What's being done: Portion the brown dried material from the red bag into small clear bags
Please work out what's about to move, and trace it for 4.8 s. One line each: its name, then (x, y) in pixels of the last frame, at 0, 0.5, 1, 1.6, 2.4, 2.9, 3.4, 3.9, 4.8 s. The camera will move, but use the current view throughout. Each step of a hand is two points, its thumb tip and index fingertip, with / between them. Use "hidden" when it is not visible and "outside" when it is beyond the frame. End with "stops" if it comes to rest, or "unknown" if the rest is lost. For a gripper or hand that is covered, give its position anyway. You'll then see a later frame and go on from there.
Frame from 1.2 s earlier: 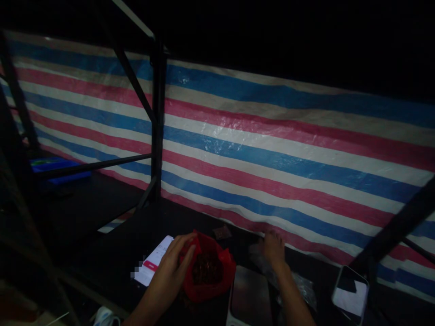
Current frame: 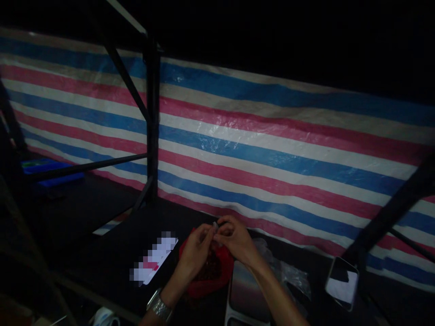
small clear plastic bag: (215, 229) (204, 236) (205, 232) (213, 243) (210, 247) (206, 250) (208, 250) (210, 254) (207, 247)
left hand: (217, 228)/(217, 228) (198, 225)/(208, 241) (206, 231)/(207, 226) (214, 247)/(212, 236) (192, 256)/(186, 246) (187, 255)/(188, 240) (209, 249)/(207, 242) (211, 248)/(210, 242) (204, 241)/(203, 245)
right hand: (210, 236)/(215, 224) (214, 234)/(208, 224) (222, 258)/(211, 247) (228, 240)/(220, 232) (217, 244)/(212, 241) (214, 244)/(210, 247) (216, 246)/(210, 245) (219, 245)/(212, 247) (213, 240)/(210, 239)

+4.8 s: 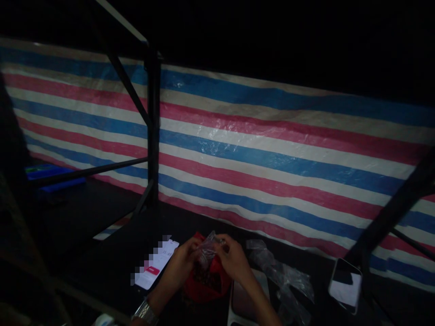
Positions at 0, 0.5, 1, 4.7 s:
small clear plastic bag: (208, 250) (222, 237) (255, 247) (255, 247)
red bag of brown dried material: (207, 277) (207, 277) (208, 273) (207, 265)
left hand: (205, 245)/(204, 248) (205, 243)/(207, 235) (192, 259)/(197, 244) (199, 271)/(202, 255)
right hand: (214, 243)/(211, 242) (234, 231)/(233, 226) (255, 239)/(253, 233) (222, 257)/(222, 249)

